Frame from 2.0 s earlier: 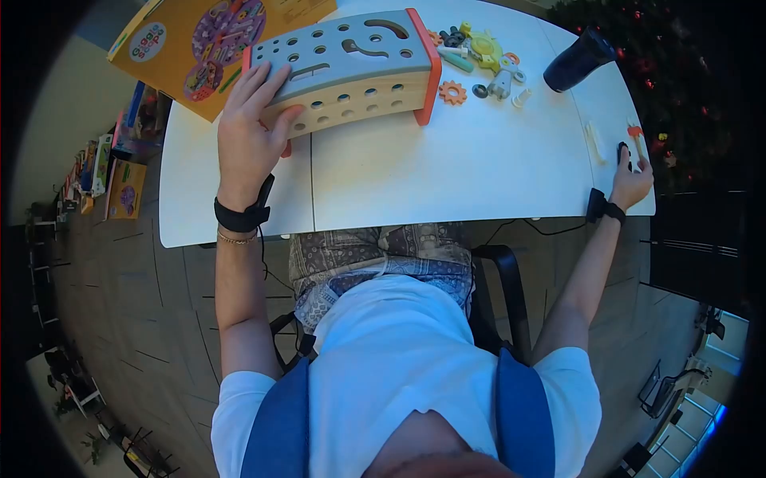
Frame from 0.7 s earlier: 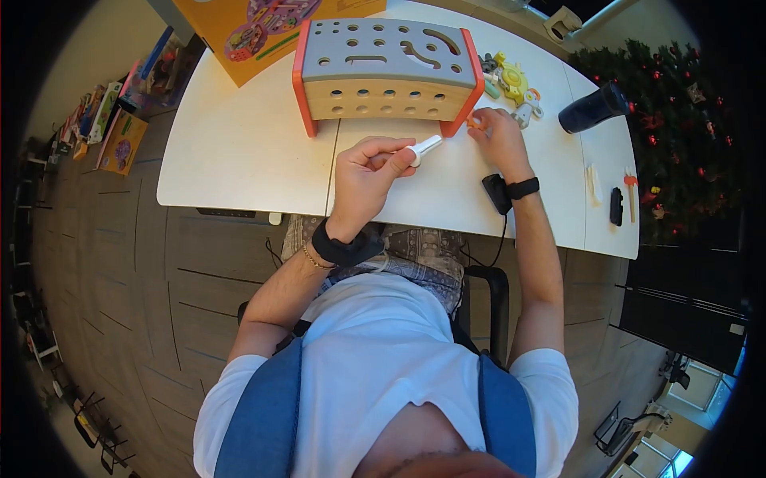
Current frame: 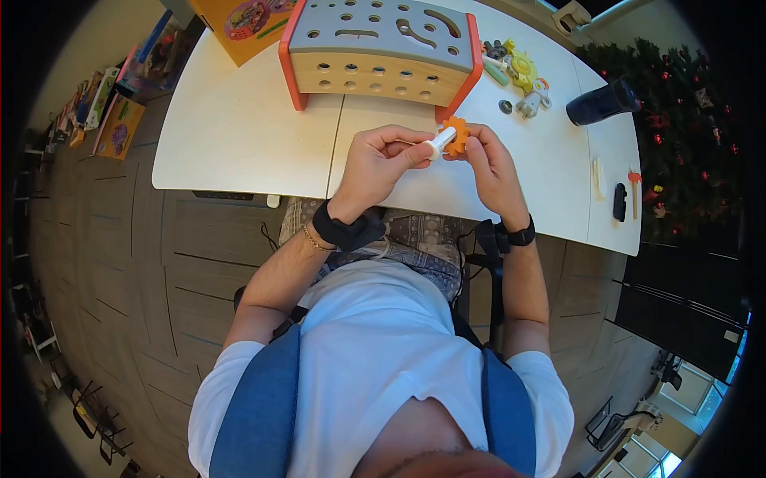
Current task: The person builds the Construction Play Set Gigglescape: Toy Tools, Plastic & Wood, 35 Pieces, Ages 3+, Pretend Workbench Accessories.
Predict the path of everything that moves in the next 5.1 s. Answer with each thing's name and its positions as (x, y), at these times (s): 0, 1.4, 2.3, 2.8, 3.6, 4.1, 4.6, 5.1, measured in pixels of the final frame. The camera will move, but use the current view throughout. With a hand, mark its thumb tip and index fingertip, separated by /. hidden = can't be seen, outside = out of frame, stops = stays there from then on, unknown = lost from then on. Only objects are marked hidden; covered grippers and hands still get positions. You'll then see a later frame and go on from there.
wooden toy workbench with gray top: (381, 54) (391, 54) (396, 50) (389, 60) (404, 42) (391, 47) (372, 55) (375, 62)
white toy peg: (439, 142) (368, 100) (374, 87) (372, 83) (368, 53) (325, 83) (329, 111) (347, 121)
orange toy gear: (454, 136) (367, 91) (375, 76) (370, 74) (375, 50) (341, 76) (337, 99) (357, 105)
dark gray toy nut: (505, 106) (505, 106) (505, 106) (505, 106) (505, 108) (520, 89) (534, 73) hidden
left hand: (427, 148)/(430, 132) (339, 102)/(352, 36) (358, 92)/(365, 42) (359, 87)/(361, 46) (328, 95)/(375, 32) (309, 117)/(335, 58) (301, 123)/(336, 88) (307, 120)/(343, 97)
right hand: (470, 133)/(456, 130) (367, 102)/(376, 81) (375, 94)/(375, 48) (370, 90)/(373, 46) (503, 116)/(507, 102) (516, 103)/(515, 96) (541, 58)/(529, 61) (489, 40)/(498, 41)

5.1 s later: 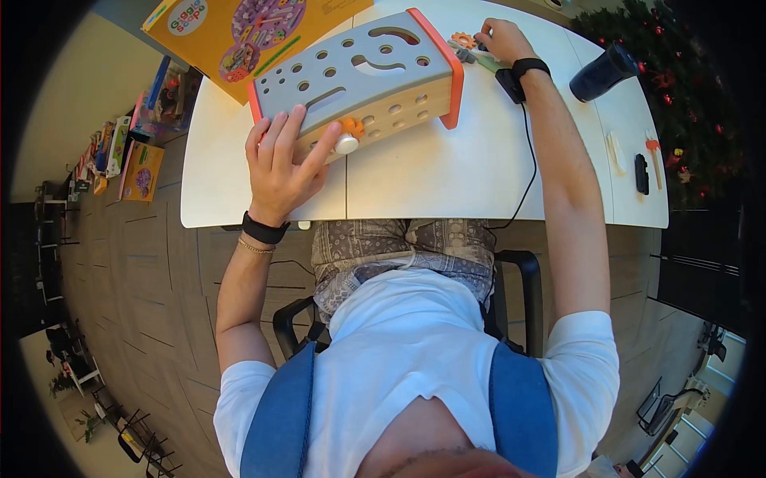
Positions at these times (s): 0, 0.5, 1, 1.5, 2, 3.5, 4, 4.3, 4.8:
wooden toy workbench with gray top: (357, 84) (353, 78) (347, 65) (343, 57) (384, 51) (425, 117) stops
white toy peg: (346, 143) (346, 135) (333, 99) (331, 91) (324, 90) (354, 134) stops
orange toy gear: (348, 128) (347, 121) (331, 91) (325, 87) (327, 89) (359, 134) stops
gray toy bolt: hidden hidden (440, 56) (383, 43) (375, 30) (359, 77) stops
left hand: (310, 148)/(335, 122) (310, 140)/(334, 113) (308, 134)/(306, 84) (318, 131)/(293, 87) (346, 135)/(303, 68) (378, 155)/(347, 66) stops
right hand: (476, 31)/(485, 30) (456, 57)/(460, 45) (446, 52)/(438, 41) (394, 45)/(433, 36) (389, 53)/(385, 64) (381, 89)/(380, 63) (379, 89)/(385, 67) (382, 77)/(384, 77) (385, 69)/(398, 117)

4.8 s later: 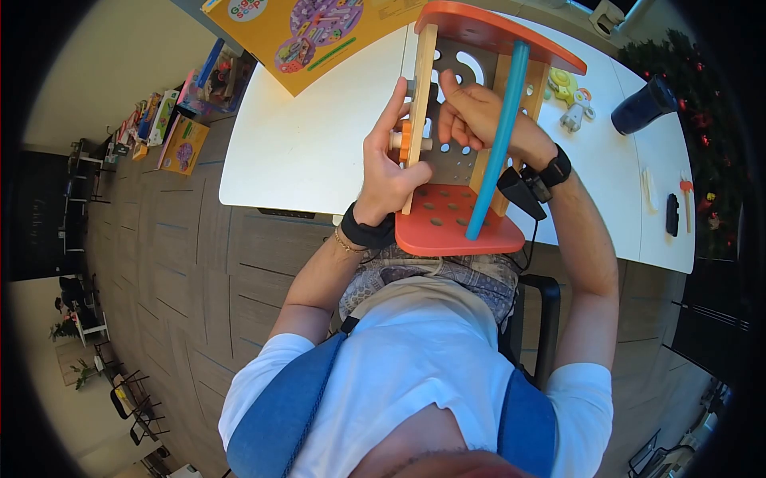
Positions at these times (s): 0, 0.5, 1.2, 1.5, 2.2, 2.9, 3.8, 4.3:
wooden toy workbench with gray top: (469, 131) (478, 136) (460, 109) (441, 115) (458, 104) (424, 89) stops
white toy peg: (399, 141) (401, 145) (374, 142) (387, 156) (388, 137) (390, 122) stops
orange toy gear: (406, 140) (411, 144) (390, 132) (407, 148) (398, 130) (390, 114) stops
dark gray toy nut: (433, 92) (449, 95) hidden hidden hidden hidden hidden hidden
gray toy bolt: (410, 87) (419, 91) (445, 121) (452, 142) (485, 145) (447, 117) stops
left hand: (422, 164)/(399, 76) (426, 168)/(405, 78) (407, 142)/(444, 123) (420, 151)/(447, 149) (449, 143)/(489, 148) (404, 123)/(396, 78) (409, 122)/(394, 77) (411, 123)/(397, 77)
right hand: (434, 79)/(442, 127) (450, 66)/(453, 120) (530, 88)/(491, 88) (570, 124)/(530, 105) (530, 140)/(551, 87) (570, 82)/(570, 79) (558, 53)/(562, 54) (563, 55)/(570, 65)

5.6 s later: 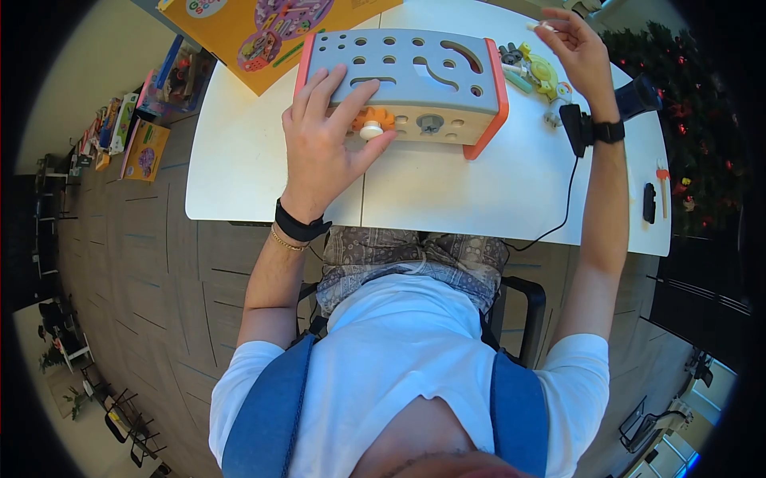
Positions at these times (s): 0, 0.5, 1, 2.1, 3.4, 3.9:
white toy bolt: (541, 27) (477, 84) (477, 80) (466, 81) stops
green-handled toy screwdriver: (516, 79) hidden hidden (541, 59) (553, 17) (523, 33)
left hand: (390, 129)/(377, 81) (433, 122)/(414, 60) (479, 85)/(472, 38) (478, 87)/(481, 65) (473, 89)/(476, 67) (477, 86)/(473, 63)
right hand: (540, 28)/(543, 16) (481, 91)/(476, 65) (478, 86)/(481, 64) (547, 57)/(551, 45) (574, 11)/(564, 0) (558, 23)/(536, 5)

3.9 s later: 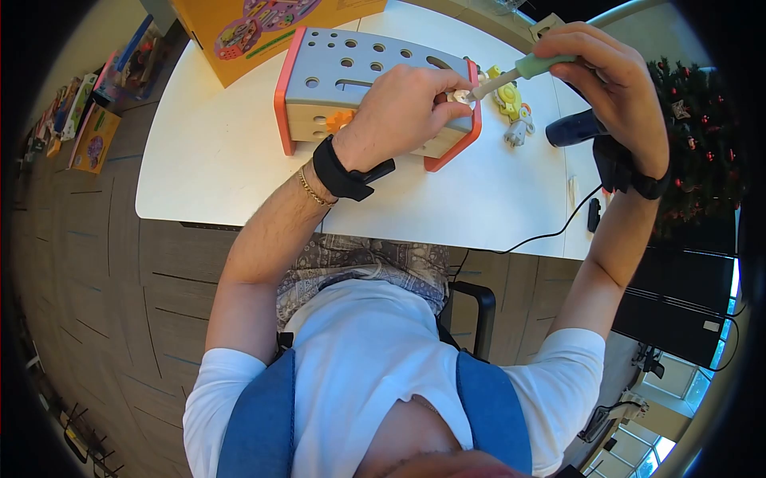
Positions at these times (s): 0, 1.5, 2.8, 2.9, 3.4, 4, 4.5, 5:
green-handled toy screwdriver: (524, 68) (521, 71) (517, 74) (520, 76) (514, 73) (512, 78) (507, 83) (560, 96)
left hand: (462, 105)/(461, 83) (470, 106)/(466, 93) (501, 91)/(500, 49) (496, 93)/(492, 49) (497, 93)/(499, 52) (489, 97)/(486, 71) (484, 97)/(481, 79) (337, 65)/(316, 25)
right hand: (557, 65)/(544, 48) (549, 70)/(535, 64) (536, 71)/(558, 64) (533, 76)/(554, 64) (521, 57)/(550, 53) (512, 38)/(543, 79) (503, 58)/(520, 63) (572, 96)/(566, 78)

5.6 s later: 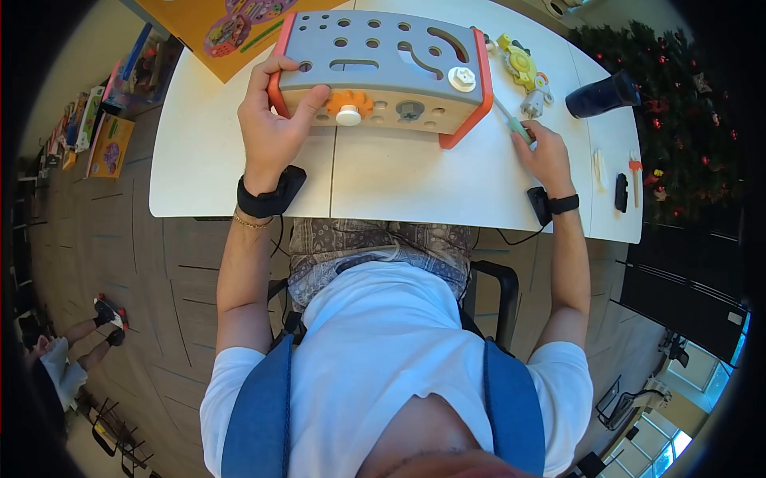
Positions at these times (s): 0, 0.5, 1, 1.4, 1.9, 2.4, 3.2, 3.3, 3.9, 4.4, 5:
gray toy bolt: hidden hidden hidden (519, 47) (522, 46) hidden hidden hidden hidden (441, 153) (483, 140)
gray toy bolt: hidden hidden hidden (487, 67) (487, 67) (480, 56) (547, 78) (543, 77) (563, 94) (430, 140) (439, 148)
orange two-hole connector plate: (541, 79) (541, 79) (541, 79) (541, 79) (541, 79) (541, 79) (544, 76) (545, 75) (548, 72) (391, 143) (426, 126)
left hand: (326, 87)/(296, 62) (330, 90)/(298, 73) (330, 91)/(299, 72) (324, 93)/(292, 75) (324, 87)/(291, 68) (319, 84)/(288, 68) (312, 84)/(283, 65) (313, 86)/(284, 68) (333, 130)/(317, 102) (376, 112)/(401, 109) (416, 144)/(420, 111)
right hand: (517, 131)/(524, 124) (500, 37)/(499, 26) (487, 53)/(479, 45) (520, 27)/(520, 15) (516, 39)/(526, 42) (472, 62)/(485, 60) (542, 75)/(539, 66) (538, 76)/(533, 68) (542, 92)/(548, 77) (408, 151)/(410, 132) (444, 128)/(452, 140)

